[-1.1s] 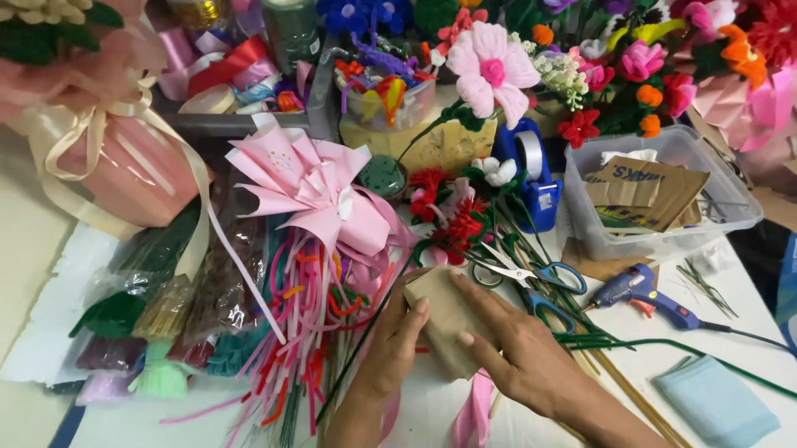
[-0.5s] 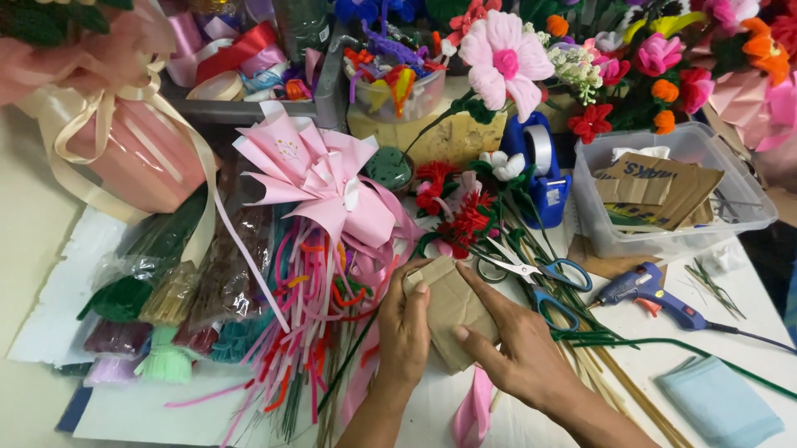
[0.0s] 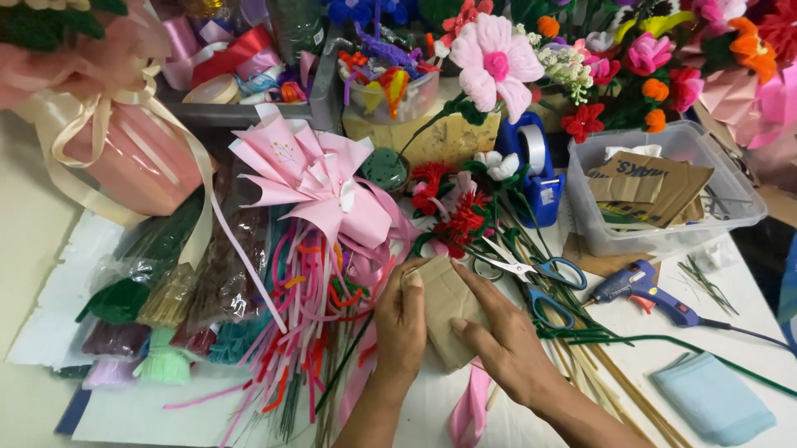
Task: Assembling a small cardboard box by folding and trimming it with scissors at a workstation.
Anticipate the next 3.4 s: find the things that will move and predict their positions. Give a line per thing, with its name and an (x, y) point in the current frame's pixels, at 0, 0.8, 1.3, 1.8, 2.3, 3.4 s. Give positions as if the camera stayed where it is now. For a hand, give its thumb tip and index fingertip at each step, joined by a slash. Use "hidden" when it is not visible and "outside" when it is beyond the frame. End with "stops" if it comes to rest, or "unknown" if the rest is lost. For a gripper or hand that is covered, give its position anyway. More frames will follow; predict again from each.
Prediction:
small brown cardboard box: (448, 311) (444, 309) (458, 305) (468, 310) (456, 315) (463, 290)
left hand: (414, 278)/(432, 265) (446, 303)/(433, 265) (453, 299)/(425, 239) (487, 318)/(473, 284) (487, 359)/(458, 293) (487, 354)/(477, 287)
right hand: (461, 321)/(449, 261) (461, 313)/(456, 258) (480, 322)/(468, 264) (517, 329)/(487, 262) (473, 361)/(467, 281) (433, 331)/(510, 277)

